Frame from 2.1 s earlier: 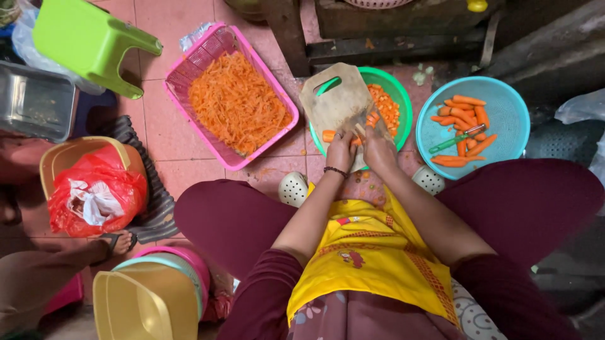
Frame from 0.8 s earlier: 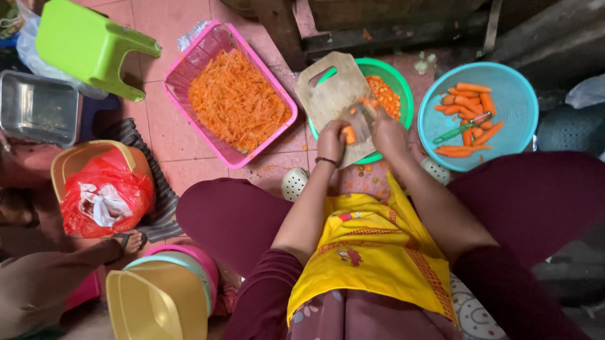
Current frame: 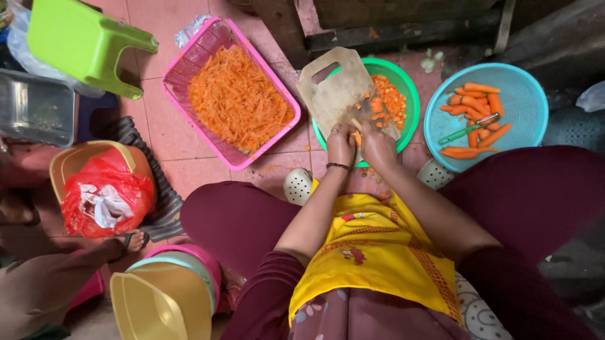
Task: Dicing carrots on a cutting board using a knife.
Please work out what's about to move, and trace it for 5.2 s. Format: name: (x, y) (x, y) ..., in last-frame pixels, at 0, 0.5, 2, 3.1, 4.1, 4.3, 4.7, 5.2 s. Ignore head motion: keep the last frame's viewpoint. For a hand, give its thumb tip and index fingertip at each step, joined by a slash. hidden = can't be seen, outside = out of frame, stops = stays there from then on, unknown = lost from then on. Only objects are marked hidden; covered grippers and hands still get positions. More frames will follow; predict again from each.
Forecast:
wooden cutting board: (344, 98) (344, 98) (344, 98) (344, 98) (346, 120) (343, 124) (335, 122) (325, 127)
wide-bladed knife with wooden handle: (360, 115) (355, 120) (358, 119) (354, 120) (354, 120) (373, 103) (377, 99) (409, 83)
left hand: (354, 136)/(354, 132) (352, 137)/(348, 134) (355, 148)/(350, 135) (349, 142)/(344, 135) (328, 136)/(316, 129) (317, 134)/(306, 131) (309, 130)/(298, 124) (297, 133)/(287, 124)
right hand: (366, 137)/(366, 128) (361, 140)/(362, 132) (360, 140)/(359, 128) (356, 144)/(352, 136) (356, 131)/(359, 121) (378, 113)/(382, 105) (379, 110)/(384, 102) (408, 93)/(415, 85)

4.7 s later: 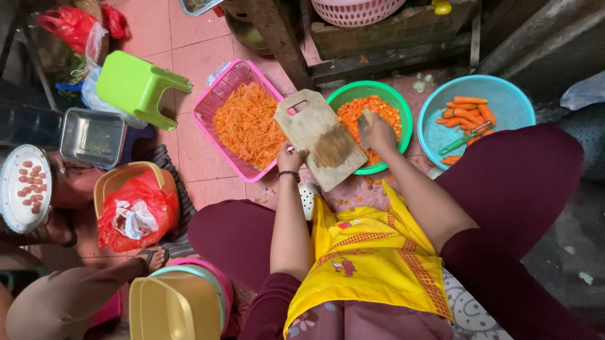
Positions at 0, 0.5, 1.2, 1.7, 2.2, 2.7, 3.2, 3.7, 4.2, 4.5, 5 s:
wooden cutting board: (320, 140) (314, 145) (335, 144) (336, 151) (337, 148) (330, 143) stops
wide-bladed knife with wooden handle: (365, 120) (394, 104) (354, 134) (365, 140) (364, 141) (348, 145) (337, 140) (345, 147) (342, 148) stops
thick carrot chunk: hidden (342, 166) (342, 166) (342, 166) (342, 166) (336, 155) (333, 152) (329, 149) (328, 156) stops
left hand: (306, 150)/(296, 145) (295, 154)/(287, 146) (318, 160)/(310, 155) (314, 165)/(304, 156) (331, 157)/(319, 154) (344, 161)/(339, 152) (343, 159)/(338, 152) (342, 158)/(337, 152) (337, 161)/(334, 157) stops
right hand: (367, 130)/(372, 122) (394, 113)/(400, 106) (357, 135)/(365, 123) (367, 143)/(374, 136) (369, 145)/(375, 136) (348, 155)/(355, 136) (338, 148)/(340, 143) (345, 161)/(346, 147) (342, 157)/(346, 152) (341, 162)/(342, 152) (339, 164)/(341, 156)

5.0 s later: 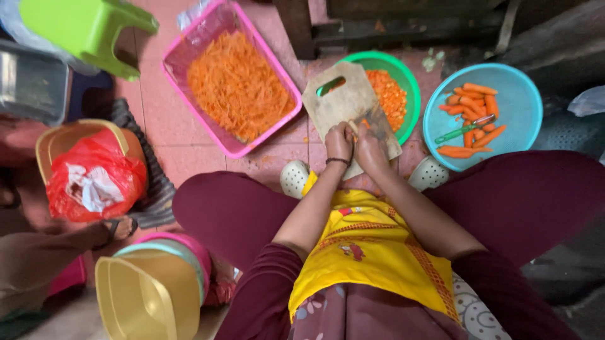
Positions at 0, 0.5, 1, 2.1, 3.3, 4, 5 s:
wide-bladed knife with wooden handle: (359, 125) (378, 120) (363, 123) (362, 122) (369, 121) (363, 119) (372, 119)
right hand: (359, 141)/(361, 132) (382, 127)/(389, 120) (367, 137)/(368, 129) (360, 135)/(362, 133) (374, 128)/(375, 117) (366, 131)/(368, 127) (376, 130)/(379, 116)

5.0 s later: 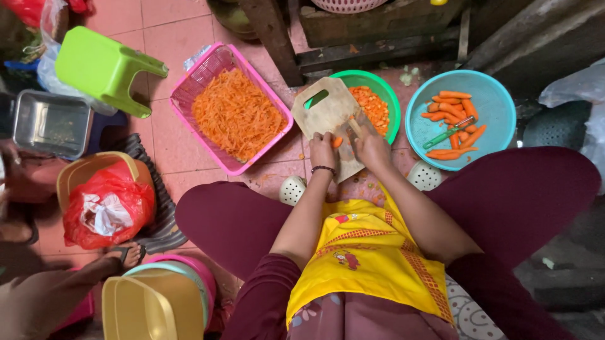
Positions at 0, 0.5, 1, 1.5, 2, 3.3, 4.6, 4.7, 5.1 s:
wooden cutting board: (335, 127) (335, 127) (335, 127) (335, 127) (335, 127) (330, 122) (346, 125) (345, 124) (349, 122)
wide-bladed knife with wooden handle: (352, 129) (347, 126) (344, 129) (342, 125) (337, 130) (345, 118) (443, 106) (440, 105) (447, 89)
left hand: (338, 146)/(331, 140) (339, 147)/(339, 140) (342, 145)/(339, 141) (336, 140)/(335, 139) (333, 144)/(331, 144) (319, 149)/(303, 136) (330, 153)/(312, 138) (329, 153)/(312, 139) (332, 139)/(305, 115)
right hand: (356, 139)/(359, 126) (353, 136)/(355, 130) (348, 145)/(349, 136) (344, 142)/(345, 132) (340, 146)/(344, 138) (339, 132)/(339, 124) (443, 112)/(450, 99) (442, 111)/(445, 100) (447, 91)/(456, 92)

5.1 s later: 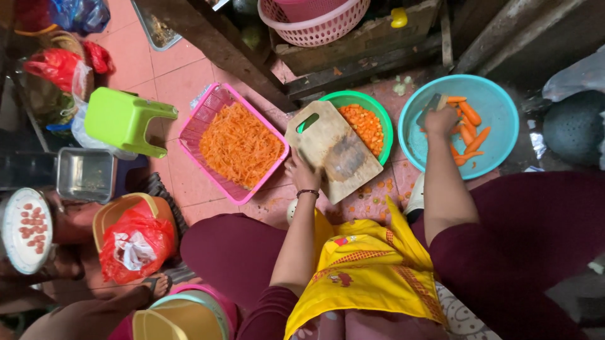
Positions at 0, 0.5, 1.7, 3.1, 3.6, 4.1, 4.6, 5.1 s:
wooden cutting board: (334, 151) (321, 157) stops
wide-bladed knife with wooden handle: (431, 108) (345, 152) (339, 157) (338, 158) (337, 163) stops
small peeled carrot: hidden (329, 152) (337, 170) (333, 175) stops
green vegetable peeler: (422, 152) (404, 150) stops
left hand: (320, 168)/(293, 149) (334, 154)/(331, 140) (341, 176)/(337, 162) (336, 179)/(333, 168) (333, 173)/(329, 168) stops
right hand: (431, 109)/(440, 109) (342, 144)/(338, 145) (337, 174)/(339, 148) (337, 176)/(338, 164) (340, 178)/(343, 171) stops

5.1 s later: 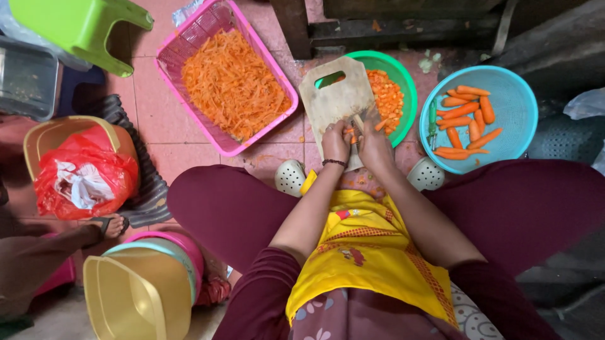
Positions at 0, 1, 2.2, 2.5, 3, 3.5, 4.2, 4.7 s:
wide-bladed knife with wooden handle: (362, 120) (356, 119) (359, 118) (359, 120) (357, 117) (386, 115) (368, 115) (356, 113)
small peeled carrot: (351, 134) (350, 135) (351, 133) (351, 134) (348, 128) (369, 125) (348, 126) (348, 129)
left hand: (352, 135)/(348, 130) (347, 132)/(346, 131) (350, 136)/(349, 130) (351, 136)/(349, 127) (349, 129)/(348, 131) (366, 128)/(368, 122) (350, 129)/(350, 123) (346, 129)/(344, 125)
right hand: (362, 139)/(365, 133) (354, 140)/(358, 131) (361, 135)/(361, 128) (360, 136)/(360, 131) (356, 136)/(359, 129) (386, 120)/(394, 111) (368, 128)/(373, 108) (356, 128)/(356, 118)

